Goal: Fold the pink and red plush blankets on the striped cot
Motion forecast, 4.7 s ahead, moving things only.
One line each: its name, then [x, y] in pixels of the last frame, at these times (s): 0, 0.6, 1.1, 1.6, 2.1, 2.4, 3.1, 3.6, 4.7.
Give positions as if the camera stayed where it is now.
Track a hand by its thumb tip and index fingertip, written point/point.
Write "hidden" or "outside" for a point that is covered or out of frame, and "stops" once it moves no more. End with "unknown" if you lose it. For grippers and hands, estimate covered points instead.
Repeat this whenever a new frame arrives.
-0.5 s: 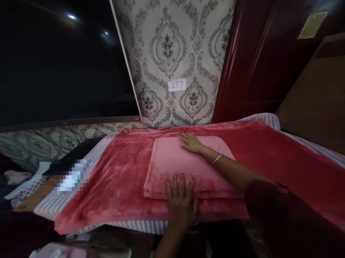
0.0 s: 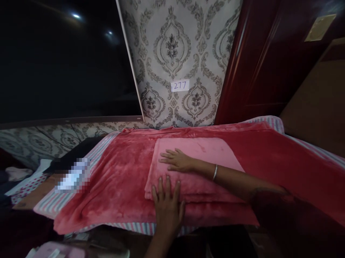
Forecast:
left hand: [181, 197]/[178, 180] [183, 199]/[179, 183] [183, 198]/[179, 183] [182, 196]/[179, 181] [181, 196]/[179, 179] [163, 190]/[157, 177] [159, 175]/[154, 169] [152, 174]/[145, 167] [149, 191]/[154, 175]
right hand: [166, 170]/[158, 161] [171, 145]/[170, 141] [158, 168]/[152, 159] [158, 146]/[157, 141] [208, 169]/[205, 158] [243, 183]/[236, 168] [246, 178]/[241, 168] [249, 179]/[246, 167] [250, 196]/[241, 173]

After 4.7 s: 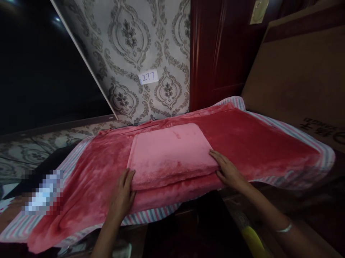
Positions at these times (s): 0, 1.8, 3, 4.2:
folded pink plush blanket: [171, 156] [174, 163] [170, 160] [170, 160]
right hand: [218, 169]/[208, 152] [195, 129]/[193, 128] [176, 134]/[173, 131] [157, 174]/[148, 163]

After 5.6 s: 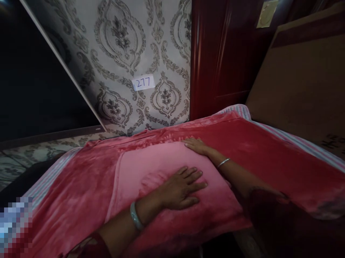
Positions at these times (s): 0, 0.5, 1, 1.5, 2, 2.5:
left hand: [199, 203]/[207, 185] [199, 202]/[205, 182] [161, 160]/[157, 151] [138, 165]/[136, 156] [139, 202]/[139, 184] [116, 208]/[117, 197]
right hand: [184, 145]/[181, 141] [186, 141]/[184, 136] [180, 155]/[180, 146] [182, 154]/[180, 146] [200, 188]/[194, 172] [216, 179]/[213, 166]

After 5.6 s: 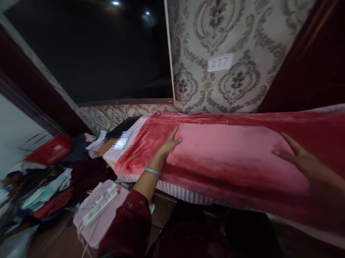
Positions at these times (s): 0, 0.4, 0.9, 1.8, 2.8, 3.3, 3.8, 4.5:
folded pink plush blanket: [229, 154] [222, 132] [215, 145] [218, 148] [215, 148] [211, 148] stops
left hand: [186, 138]/[180, 126] [180, 127]/[178, 120] unknown
right hand: [271, 145]/[278, 131] [271, 135]/[277, 123] [261, 156]/[267, 147] [271, 163]/[274, 163] [249, 133]/[248, 136] [252, 131]/[255, 131] [242, 122]/[242, 122] [234, 116]/[237, 110]

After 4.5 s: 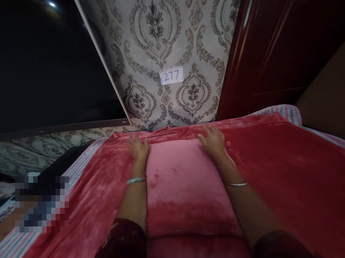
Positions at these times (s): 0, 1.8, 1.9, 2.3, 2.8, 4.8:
folded pink plush blanket: [184, 183] [181, 165] [180, 156] [193, 181] [189, 183] [188, 180]
left hand: [148, 139]/[142, 135] [128, 132]/[126, 126] [123, 128]/[122, 121] [120, 207]/[123, 204] [125, 209]/[128, 197] [146, 145]/[144, 146]
right hand: [199, 137]/[200, 129] [225, 123]/[221, 119] [230, 118]/[226, 112] [271, 203]/[261, 197] [273, 203]/[258, 196] [219, 141]/[217, 141]

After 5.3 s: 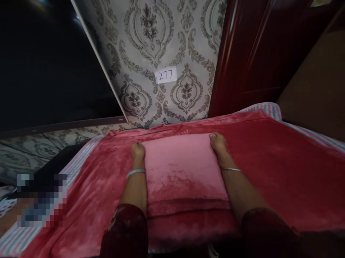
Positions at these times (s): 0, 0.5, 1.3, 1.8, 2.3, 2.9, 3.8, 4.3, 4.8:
left hand: [140, 144]/[141, 143] [143, 142]/[142, 143] [136, 170]/[138, 161] [134, 178]/[130, 169] [133, 179]/[130, 169] [183, 190]/[182, 172] [214, 207]/[219, 185] [205, 203]/[207, 185] [202, 211]/[200, 187]
right hand: [211, 136]/[209, 135] [209, 136]/[209, 135] [223, 164]/[219, 154] [227, 168]/[227, 157] [229, 168]/[227, 156] [196, 183]/[187, 169] [201, 139]/[199, 135] [187, 156]/[180, 147] [184, 144]/[182, 137]

